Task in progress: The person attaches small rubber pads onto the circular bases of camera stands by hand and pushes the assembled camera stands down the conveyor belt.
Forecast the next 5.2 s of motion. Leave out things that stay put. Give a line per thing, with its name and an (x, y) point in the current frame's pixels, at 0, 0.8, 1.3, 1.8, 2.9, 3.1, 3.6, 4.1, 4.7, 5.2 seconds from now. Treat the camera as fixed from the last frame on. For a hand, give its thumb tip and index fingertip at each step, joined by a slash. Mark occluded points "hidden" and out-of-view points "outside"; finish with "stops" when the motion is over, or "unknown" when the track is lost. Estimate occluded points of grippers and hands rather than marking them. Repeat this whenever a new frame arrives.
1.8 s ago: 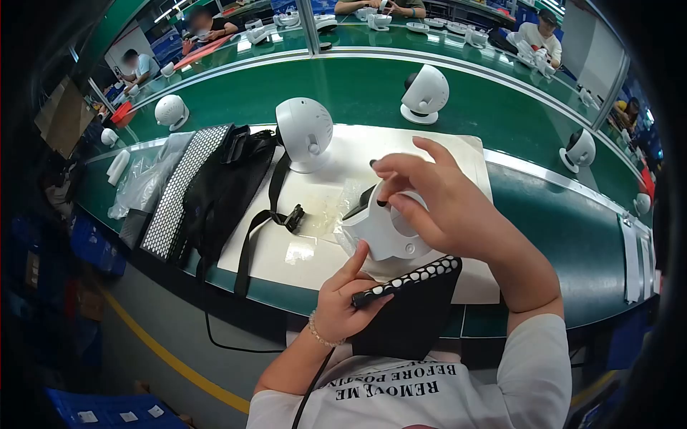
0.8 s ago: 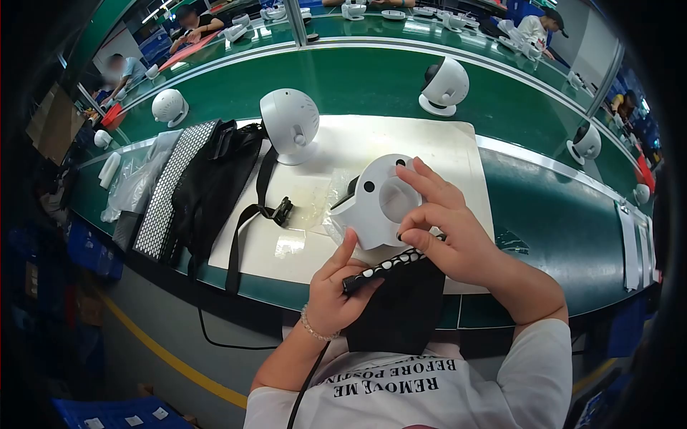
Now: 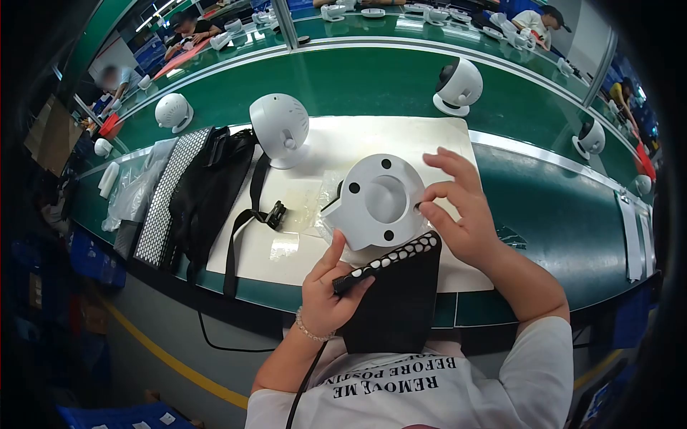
white camera with stand: (378, 201) (386, 135) (423, 63) (539, 122) stops
white camera with stand: (458, 86) (458, 86) (458, 86) (499, 101) (366, 201) stops
black sheet of rubber pads: (393, 294) (395, 294) (396, 286) (400, 288) (384, 308) (382, 307) (380, 313) (378, 314) (387, 307) (393, 299)
right hand: (423, 218)/(425, 210) (426, 135)/(417, 129) (429, 115)/(429, 114) (497, 101)/(505, 94) (384, 279)/(377, 274) (389, 278)/(383, 275) (378, 281)/(370, 277) (372, 283)/(366, 274) (365, 311)/(364, 309) (388, 162)/(392, 98)

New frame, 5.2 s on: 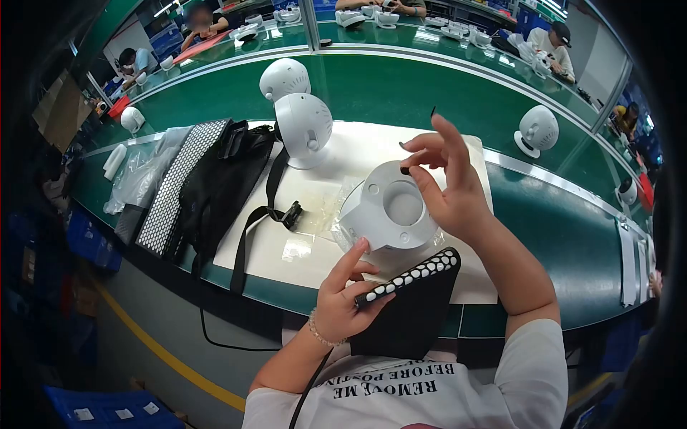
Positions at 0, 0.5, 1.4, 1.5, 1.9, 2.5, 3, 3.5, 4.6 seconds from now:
white camera with stand: (389, 209) (388, 210) (385, 211) (385, 210) (389, 209) (398, 211) (400, 208) (403, 207) (579, 151)
white camera with stand: (284, 80) (284, 80) (284, 80) (284, 80) (284, 80) (284, 80) (284, 80) (284, 80) (427, 93)
right hand: (417, 173)/(430, 114) (407, 186)/(399, 137) (413, 231)/(417, 224) (413, 238)/(417, 235) (415, 238)/(415, 238) (394, 289)/(389, 280) (443, 221)/(444, 217) (442, 206)/(433, 194) (407, 129)/(411, 120)

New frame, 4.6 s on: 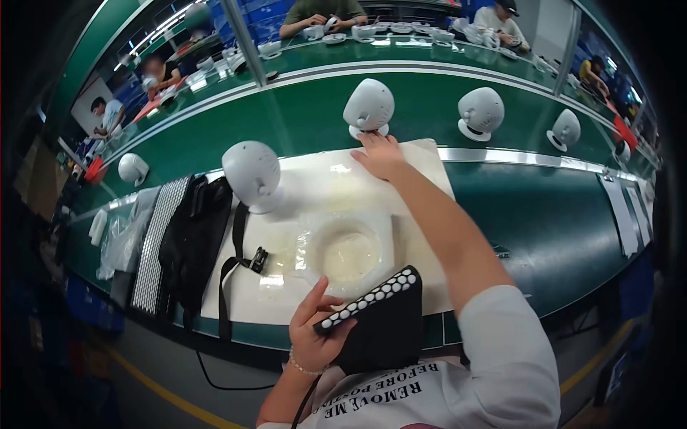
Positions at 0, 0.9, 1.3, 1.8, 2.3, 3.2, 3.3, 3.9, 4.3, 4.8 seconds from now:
white camera with stand: (368, 108) (344, 243) (346, 241) (346, 241) (346, 241) (337, 247) (336, 248) (332, 257) (335, 251) (341, 243)
black sheet of rubber pads: (378, 322) (378, 330) (375, 331) (372, 325) (373, 330) stops
left hand: (355, 320)/(342, 317) (352, 324)/(341, 313) (354, 313)/(341, 301) (345, 316)/(333, 317) stops
right hand: (356, 150)/(359, 139) (365, 224)/(366, 216) (395, 304)/(394, 281) (406, 285)/(408, 275) (389, 302)/(381, 301) (348, 209)/(307, 182) (351, 221)/(302, 205) (328, 237)/(308, 192) (352, 253)/(337, 224) (375, 275)/(376, 269)

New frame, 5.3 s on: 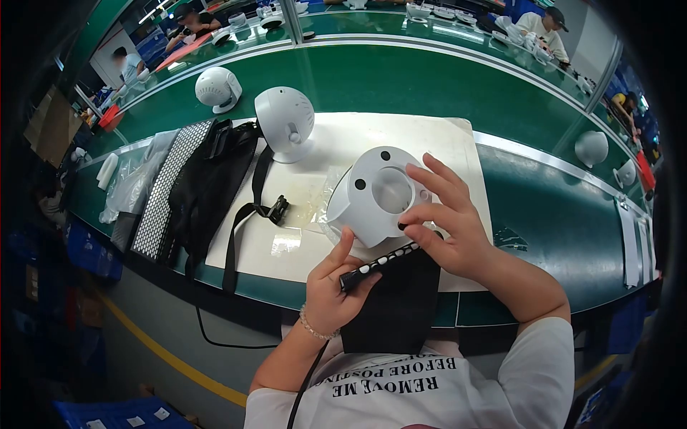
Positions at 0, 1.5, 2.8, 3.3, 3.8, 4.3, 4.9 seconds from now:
white camera with stand: (377, 196) (392, 193) (583, 133) stops
black sheet of rubber pads: (393, 296) (398, 292) (404, 307) (396, 308) (394, 312) (393, 303) (401, 295)
left hand: (375, 275)/(360, 275) (376, 281)/(357, 284) (374, 280)/(363, 262) (376, 277)/(366, 262) (376, 280)/(366, 268) (375, 284)/(367, 268) (376, 291)/(377, 272)
right hand: (411, 231)/(409, 222) (436, 181)/(426, 177) (493, 168)/(491, 163) (498, 195)/(497, 190) (490, 197)/(490, 187) (479, 200)/(485, 175) (429, 169)/(422, 151)

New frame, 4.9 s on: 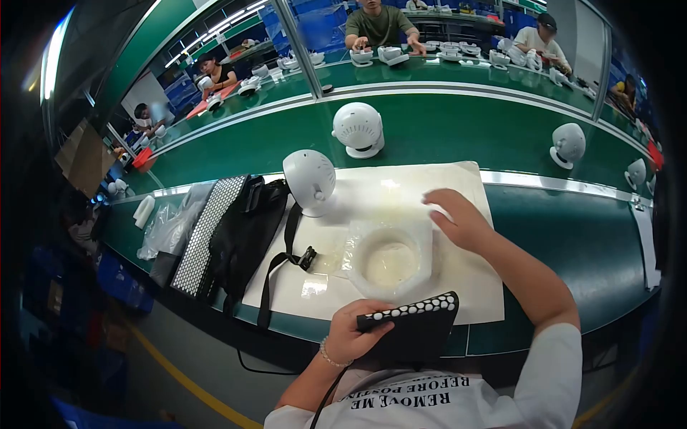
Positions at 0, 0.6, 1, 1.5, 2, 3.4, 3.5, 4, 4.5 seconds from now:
white camera with stand: (357, 130) (369, 122) (364, 209) (381, 263) (401, 249) (395, 254) stops
left hand: (389, 325)/(390, 309) (387, 323)/(390, 307) (386, 322)/(384, 310) (386, 319)/(378, 312) (385, 318)/(379, 310) (386, 313)/(376, 305) (393, 314)/(381, 304) (386, 321)/(378, 320) (397, 324)/(385, 326)
right hand: (435, 216)/(428, 201) (371, 162)/(377, 146) (400, 176)/(397, 154) (404, 237)/(391, 215) (443, 227)/(433, 212) (434, 313)/(435, 277) (436, 306)/(436, 277) (440, 298)/(440, 283) (427, 317)/(427, 315)

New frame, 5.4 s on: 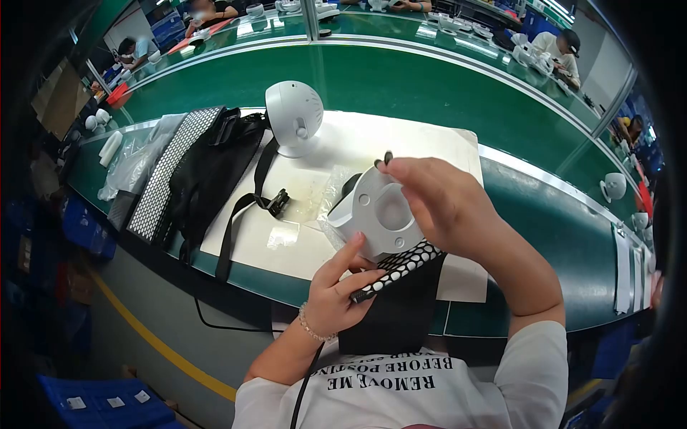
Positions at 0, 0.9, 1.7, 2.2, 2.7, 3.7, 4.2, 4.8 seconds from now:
white camera with stand: (376, 211) (367, 218) (379, 214) (384, 210) (393, 206) (516, 116) (538, 127) (538, 127)
black sheet of rubber pads: (395, 298) (388, 311) (392, 305) (389, 308) (397, 291) (393, 296) (392, 299) (378, 304)
left hand: (370, 284)/(380, 270) (368, 287)/(378, 272) (368, 282)/(379, 268) (369, 281)/(378, 268) (373, 277)/(376, 266) (375, 279)/(371, 267) (375, 288)/(374, 276) (365, 292)/(360, 281)
right hand: (410, 192)/(390, 152) (401, 231)/(388, 214) (411, 252)/(408, 240) (403, 283)/(399, 281) (435, 222)/(435, 213) (499, 135)/(499, 126) (443, 138)/(436, 129) (289, 173)/(296, 150)

